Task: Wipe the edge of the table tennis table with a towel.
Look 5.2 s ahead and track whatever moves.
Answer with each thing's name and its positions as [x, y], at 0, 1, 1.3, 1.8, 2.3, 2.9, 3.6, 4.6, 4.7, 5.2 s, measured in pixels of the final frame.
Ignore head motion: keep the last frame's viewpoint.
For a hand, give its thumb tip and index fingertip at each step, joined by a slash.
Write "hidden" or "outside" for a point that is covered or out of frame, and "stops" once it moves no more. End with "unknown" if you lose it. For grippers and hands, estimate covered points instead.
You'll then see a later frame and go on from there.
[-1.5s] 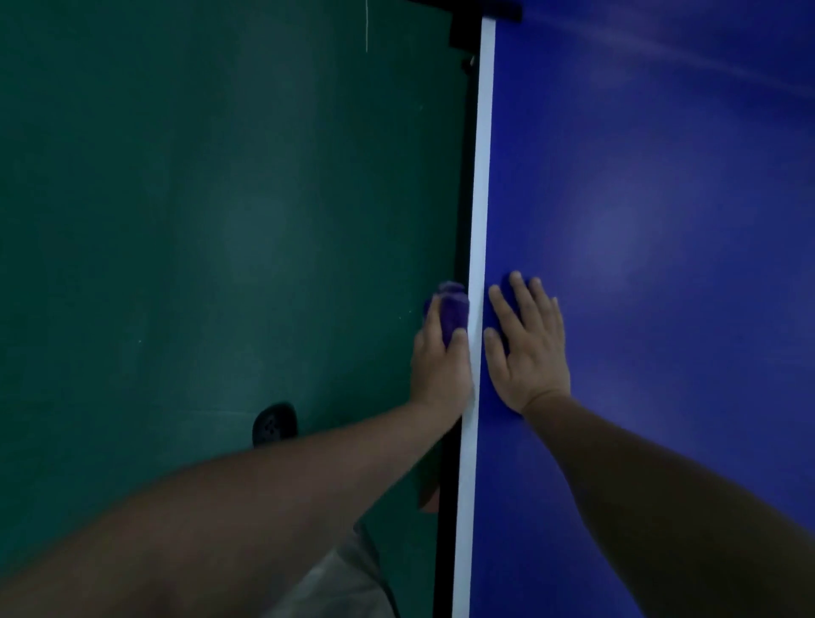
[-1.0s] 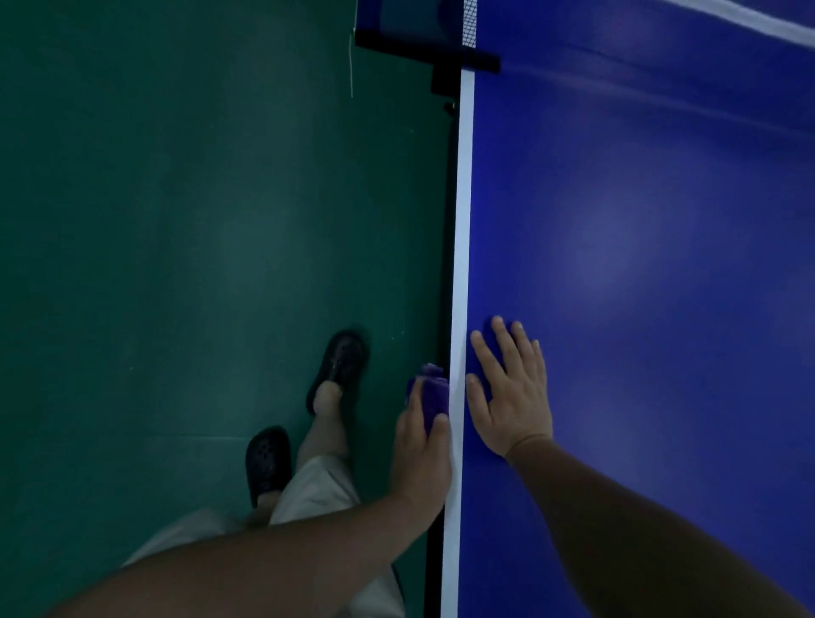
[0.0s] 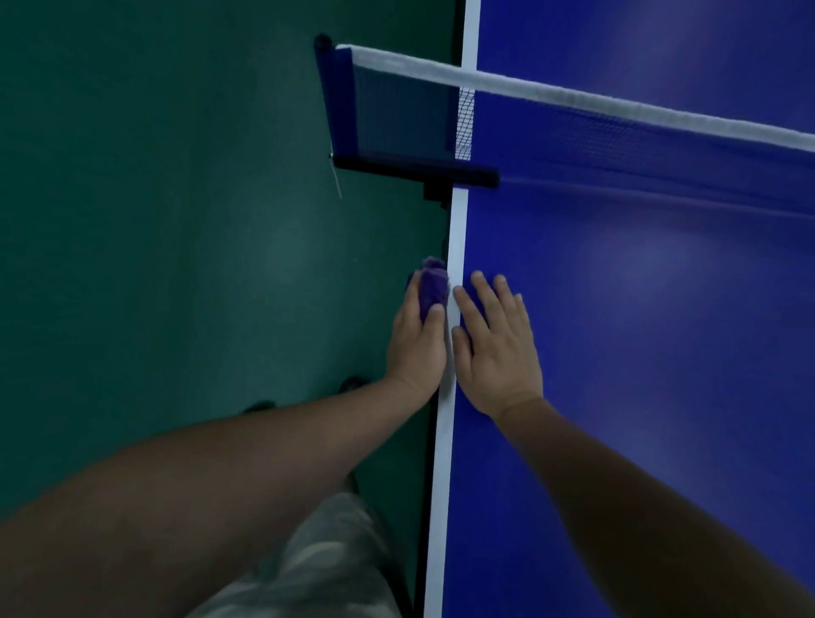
purple towel: [433, 294] [405, 260] [264, 203] [196, 67] [384, 45] [446, 118] [445, 88] outside outside outside
left hand: [438, 306]/[425, 270] [406, 263]/[413, 238] [264, 204]/[266, 181] [195, 56]/[187, 45] [389, 47]/[372, 13] [455, 118]/[432, 93] [461, 81]/[435, 77] outside outside outside
right hand: [461, 325]/[466, 288] [443, 313]/[461, 285] [328, 280]/[360, 268] [169, 52]/[209, 23] [458, 64]/[472, 32] [485, 52]/[490, 24] [486, 53]/[491, 21] outside outside outside

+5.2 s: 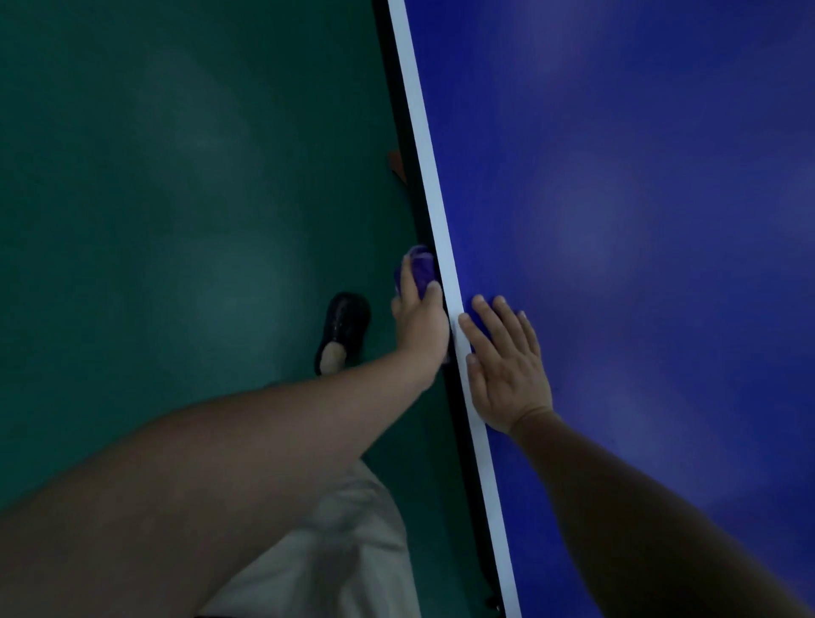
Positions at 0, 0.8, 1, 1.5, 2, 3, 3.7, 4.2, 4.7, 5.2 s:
purple towel: [420, 275] [406, 187] [411, 217] [375, 39] outside outside outside outside outside outside
left hand: [429, 282]/[408, 253] [419, 189]/[391, 169] [425, 217]/[390, 197] [388, 35]/[348, 27] outside outside outside outside outside outside
right hand: [475, 350]/[468, 312] [458, 174]/[456, 142] [436, 87]/[435, 54] outside outside outside outside outside outside outside

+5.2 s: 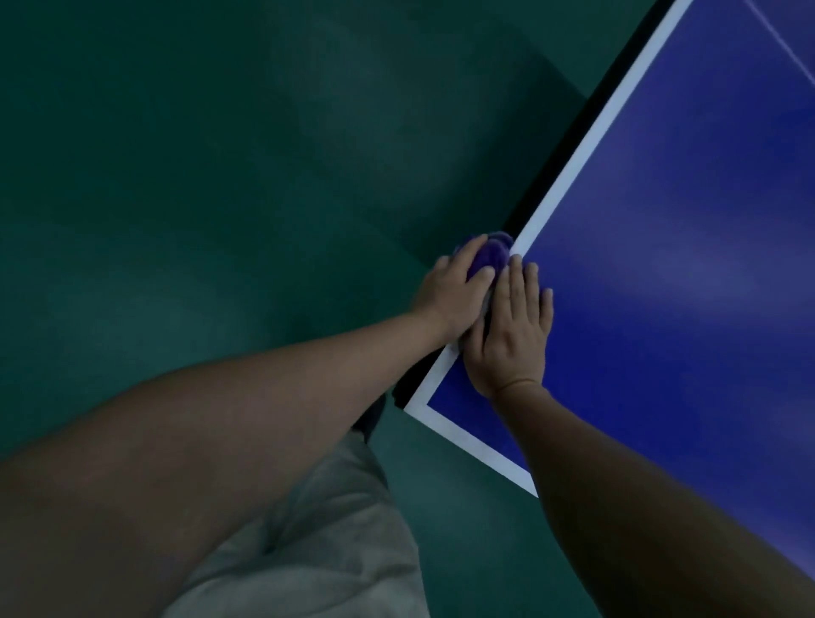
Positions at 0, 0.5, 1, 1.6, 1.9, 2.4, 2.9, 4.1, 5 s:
purple towel: [488, 260] [447, 301] [456, 291] [508, 213] [561, 131] [575, 122] [622, 40] outside outside
left hand: [485, 267]/[480, 237] [452, 310]/[448, 281] [460, 306]/[460, 270] [514, 225]/[515, 192] [567, 129]/[558, 114] [575, 117]/[573, 103] [625, 34]/[618, 31] outside outside
right hand: [482, 303]/[508, 264] [493, 300]/[514, 270] [493, 299]/[517, 272] [562, 197]/[578, 188] [641, 100]/[661, 86] [658, 74]/[674, 52] [657, 75]/[673, 55] outside outside

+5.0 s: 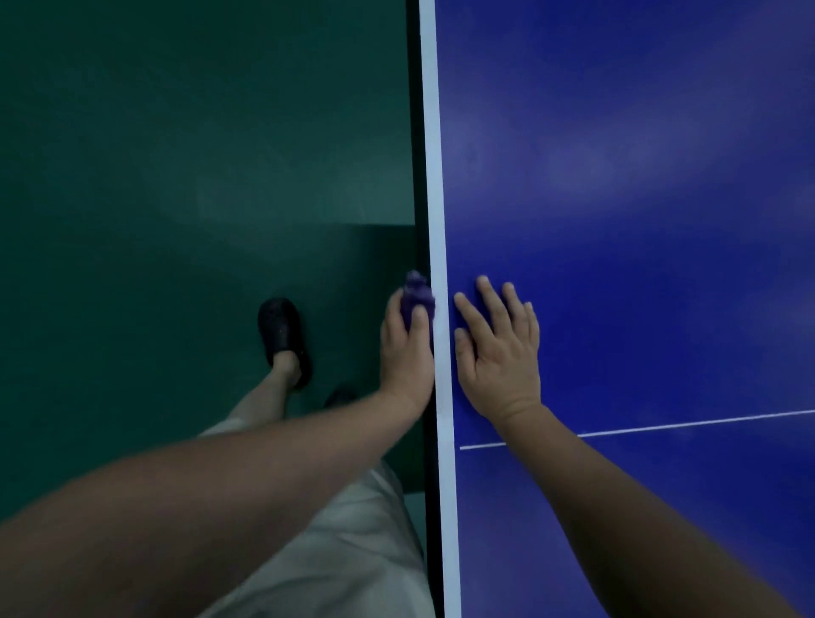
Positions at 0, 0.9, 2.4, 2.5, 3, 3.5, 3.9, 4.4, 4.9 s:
purple towel: [416, 303] [416, 175] [408, 1] outside outside outside outside outside outside
left hand: [420, 308]/[409, 286] [420, 171]/[407, 165] outside outside outside outside outside outside outside
right hand: [464, 328]/[464, 294] [457, 61]/[462, 39] outside outside outside outside outside outside outside

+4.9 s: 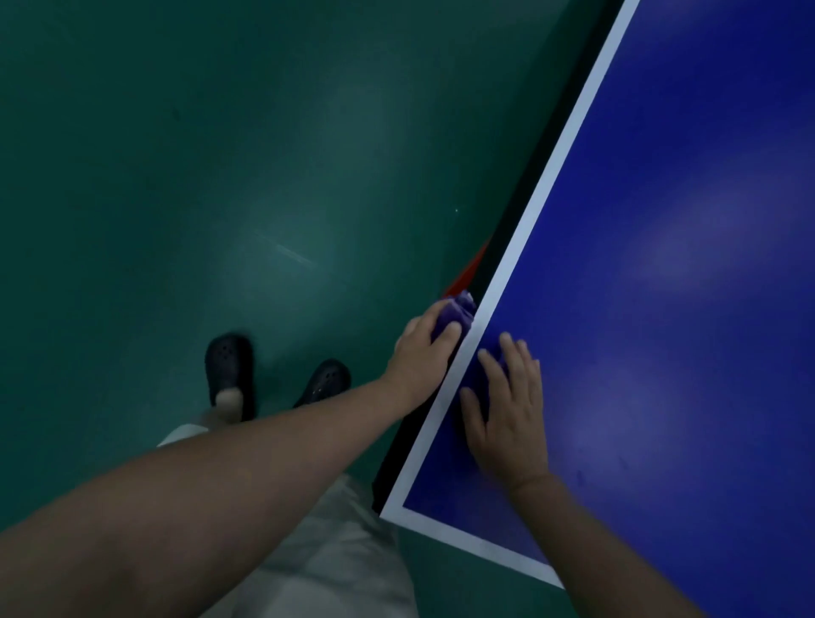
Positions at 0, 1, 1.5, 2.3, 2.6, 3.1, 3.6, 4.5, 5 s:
purple towel: [453, 320] [485, 256] [528, 162] [540, 143] [573, 69] [562, 88] outside outside outside
left hand: [454, 324]/[453, 303] [492, 263]/[492, 240] [532, 161]/[529, 150] [543, 148]/[548, 123] [584, 60]/[576, 62] [568, 83]/[561, 81] outside outside outside
right hand: [471, 385]/[485, 350] [548, 204]/[563, 176] [544, 206]/[561, 177] [558, 188]/[567, 171] [612, 76]/[618, 70] [612, 60]/[624, 44] outside outside outside

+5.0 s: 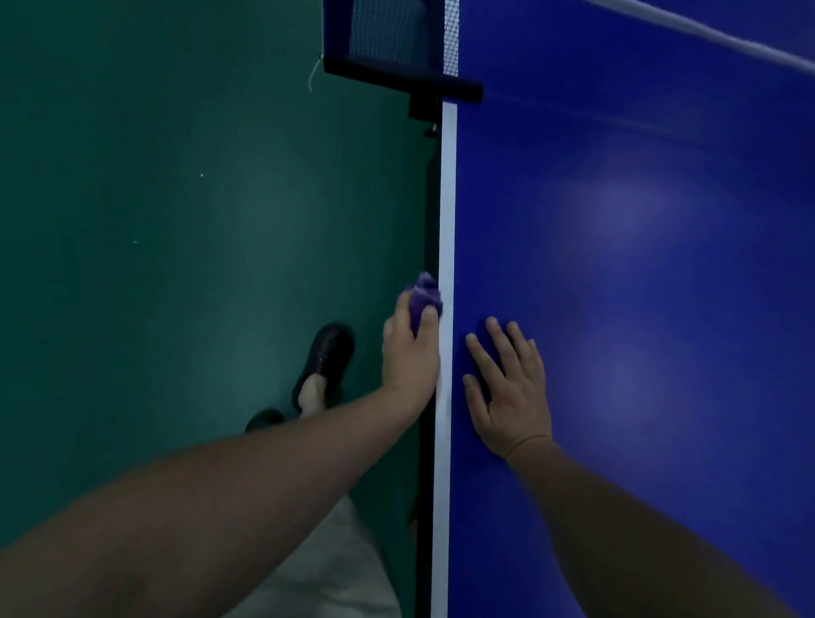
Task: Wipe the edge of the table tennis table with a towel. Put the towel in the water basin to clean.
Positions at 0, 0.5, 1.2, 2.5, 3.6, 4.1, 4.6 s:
purple towel: [424, 303] [426, 242] [424, 143] [356, 298] outside outside outside
left hand: [429, 306]/[423, 287] [430, 240]/[424, 226] [432, 142]/[422, 138] [356, 323]/[373, 285] outside outside outside
right hand: [472, 370]/[475, 330] [464, 277]/[466, 251] [453, 183]/[452, 156] [366, 364]/[412, 372] outside outside outside

